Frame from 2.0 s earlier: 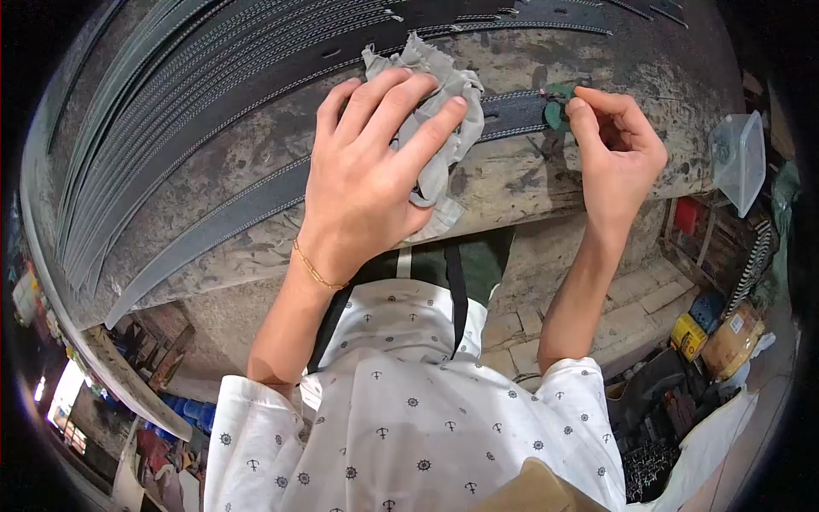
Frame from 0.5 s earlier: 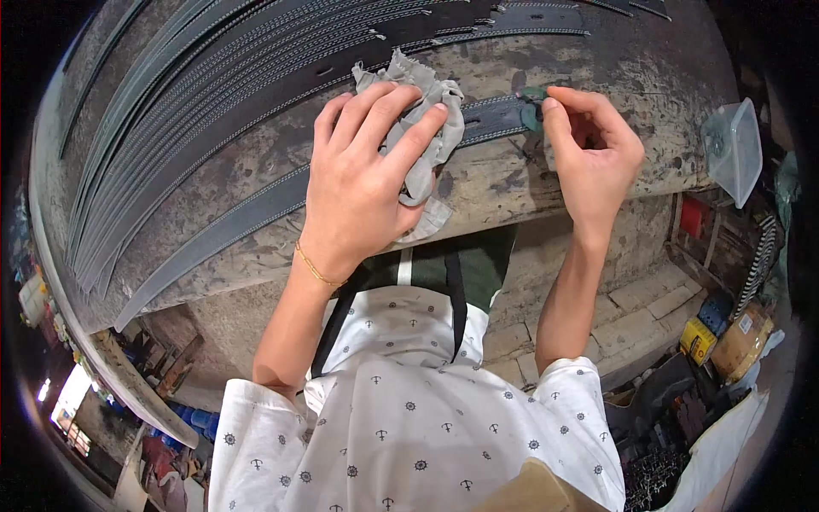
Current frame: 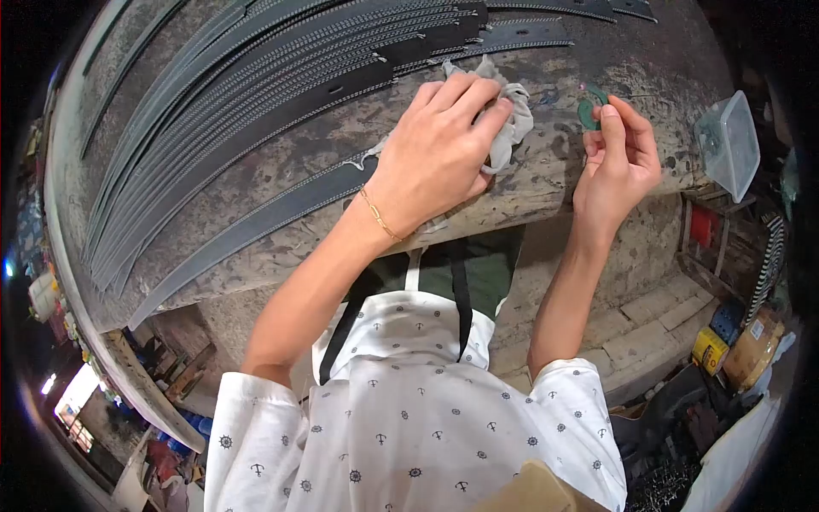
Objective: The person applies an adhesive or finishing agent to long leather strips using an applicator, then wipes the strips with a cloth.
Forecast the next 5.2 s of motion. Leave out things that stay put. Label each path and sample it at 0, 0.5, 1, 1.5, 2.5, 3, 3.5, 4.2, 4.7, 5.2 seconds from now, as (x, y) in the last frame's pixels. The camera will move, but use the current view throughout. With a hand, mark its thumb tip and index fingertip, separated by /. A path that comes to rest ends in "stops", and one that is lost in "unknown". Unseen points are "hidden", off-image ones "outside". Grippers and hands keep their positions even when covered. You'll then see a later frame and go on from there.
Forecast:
grey wiping cloth: (493, 118) (494, 125) (470, 128) (441, 122) (464, 126) (637, 169) (381, 104) (363, 114) (419, 122) (385, 121)
green incense coil piece: (591, 106) (596, 117) (600, 126) (639, 133) (628, 191) (695, 252) (654, 171) (572, 117) (543, 110) (523, 112)
left hand: (483, 151)/(508, 105) (496, 167)/(502, 143) (501, 148)/(504, 103) (465, 183)/(476, 121) (456, 164)/(491, 118) (623, 217)/(647, 196) (406, 131)/(402, 108) (486, 136)/(511, 110) (438, 138)/(450, 84) (430, 154)/(446, 101)
right hand: (609, 106)/(608, 97) (618, 116)/(621, 104) (627, 108)/(623, 93) (648, 148)/(645, 132) (619, 207)/(624, 201) (693, 261)/(696, 255) (670, 179)/(673, 160) (589, 116)/(591, 101) (564, 103)/(560, 89) (539, 104)/(534, 93)

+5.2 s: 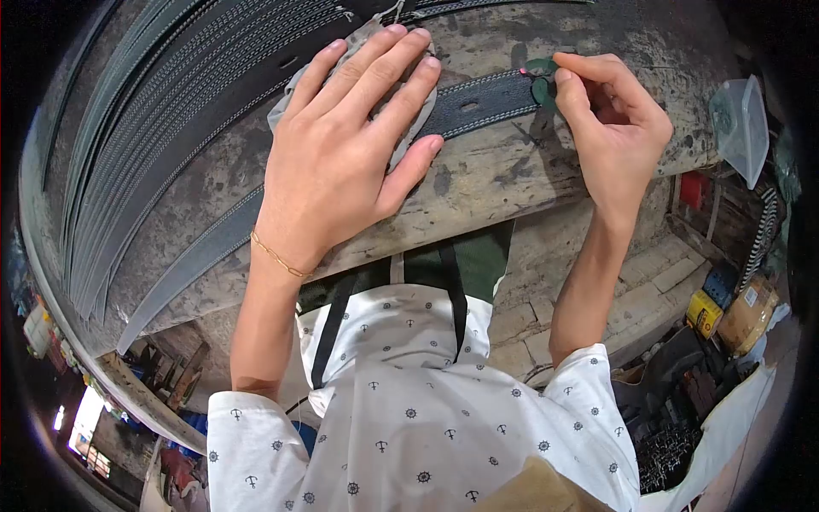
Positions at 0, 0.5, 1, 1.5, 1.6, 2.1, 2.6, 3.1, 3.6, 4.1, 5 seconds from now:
grey wiping cloth: (358, 96) (364, 92) (370, 87) (376, 82) (374, 87) (481, 80) (465, 79) (447, 33) (417, 42) (417, 44) (411, 41)
green incense coil piece: (540, 79) (541, 80) (543, 79) (580, 73) (607, 72) (620, 67) (625, 78) (621, 62) (625, 61) (649, 60) (640, 196)
right hand: (561, 71)/(555, 57) (559, 71)/(555, 57) (560, 73)/(558, 58) (594, 63)/(592, 49) (630, 67)/(626, 48) (644, 66)/(640, 49) (655, 66)/(641, 44) (647, 67)/(638, 46) (651, 66)/(640, 45) (660, 78)/(660, 58) (633, 209)/(635, 198)

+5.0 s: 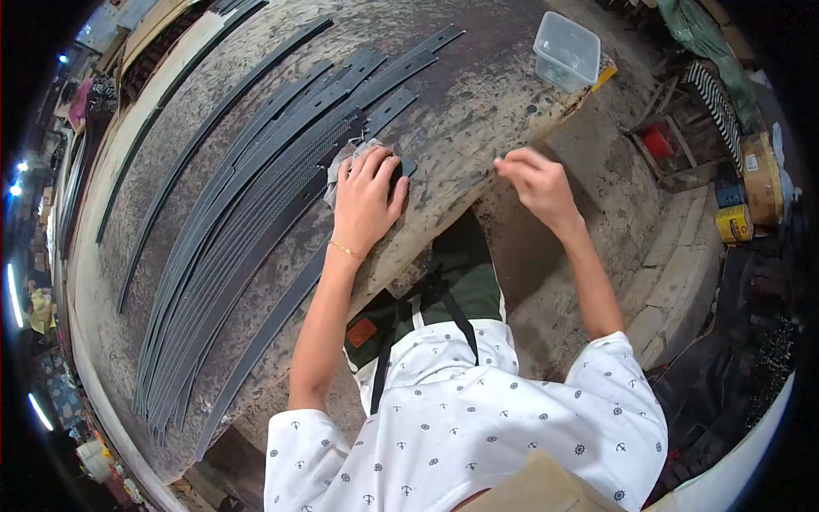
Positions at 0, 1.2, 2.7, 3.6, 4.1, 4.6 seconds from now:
grey wiping cloth: (352, 169) (488, 119) stops
green incense coil piece: (499, 164) (568, 194) (415, 164) stops
left hand: (403, 182)/(395, 161) (447, 145)/(419, 110) (394, 184)/(389, 172) stops
right hand: (504, 173)/(495, 167) (577, 200)/(574, 190) (419, 154)/(418, 153) stops

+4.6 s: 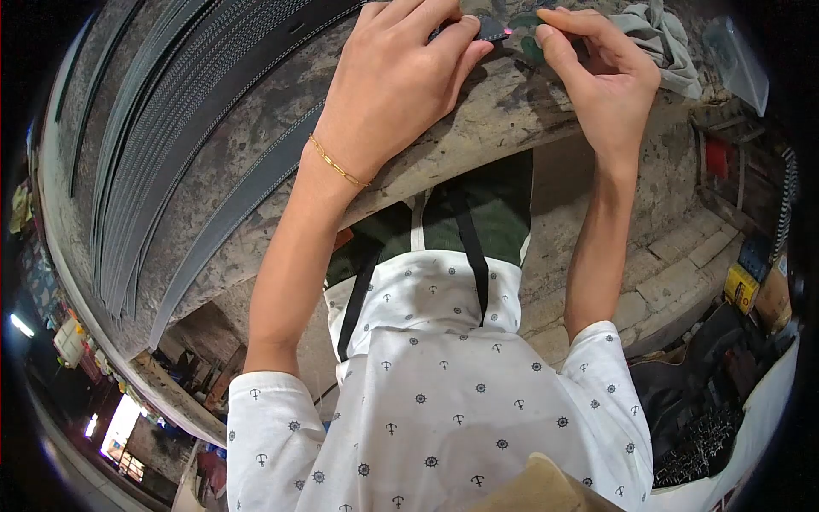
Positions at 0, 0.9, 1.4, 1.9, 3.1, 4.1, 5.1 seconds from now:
grey wiping cloth: (658, 45) (658, 45) (658, 45) outside (432, 23) (444, 28) (463, 14)
green incense coil piece: (527, 35) (530, 38) (672, 95) (684, 136) (666, 131) (525, 46) (572, 37)
left hand: (482, 50)/(480, 26) (481, 51)/(478, 25) (548, 27)/(534, 7) (503, 8)/outside (442, 26)/outside (453, 56)/(443, 18) (498, 77)/(505, 38)
right hand: (547, 30)/(545, 20) (548, 33)/(546, 16) (685, 100)/(688, 76) (696, 146)/(689, 123) (676, 140)/(665, 118) (541, 37)/(542, 28) (588, 31)/(591, 30)

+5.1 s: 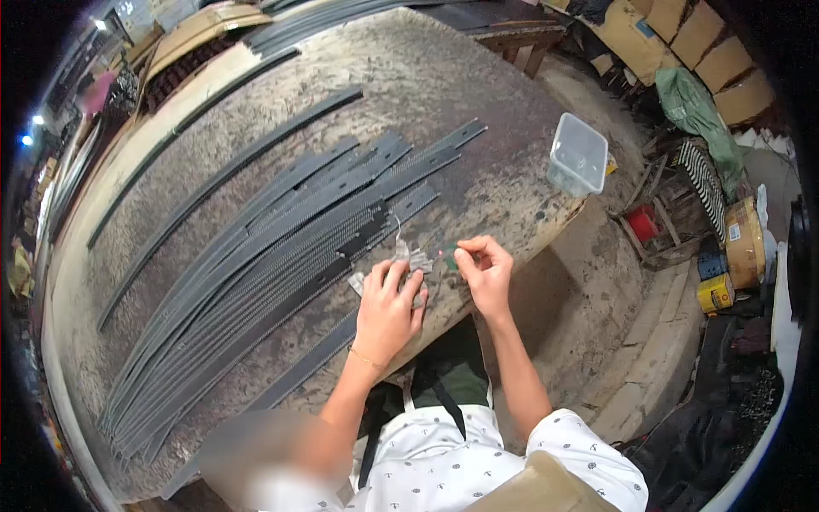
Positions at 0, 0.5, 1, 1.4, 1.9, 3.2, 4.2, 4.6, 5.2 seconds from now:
grey wiping cloth: (399, 266) (399, 265) (372, 264) (341, 283) (348, 295) stops
green incense coil piece: (450, 257) (451, 257) (453, 254) (452, 252) (455, 253) (464, 244) (453, 250) (450, 270) (445, 280)
long dark stitched leather strip: (302, 371) (302, 371) (302, 371) (302, 371) (302, 371) (267, 395) (286, 388) stops
left hand: (421, 294)/(419, 274) (424, 294)/(425, 272) (400, 281)/(383, 273) (406, 304)/(403, 299) unknown
right hand: (457, 250)/(458, 248) (457, 249)/(459, 247) (459, 248)/(461, 246) (460, 244)/(459, 241) (460, 245)/(459, 241) (470, 241)/(470, 234) (461, 246)/(461, 235) (456, 262)/(454, 254) (453, 272)/(452, 264)

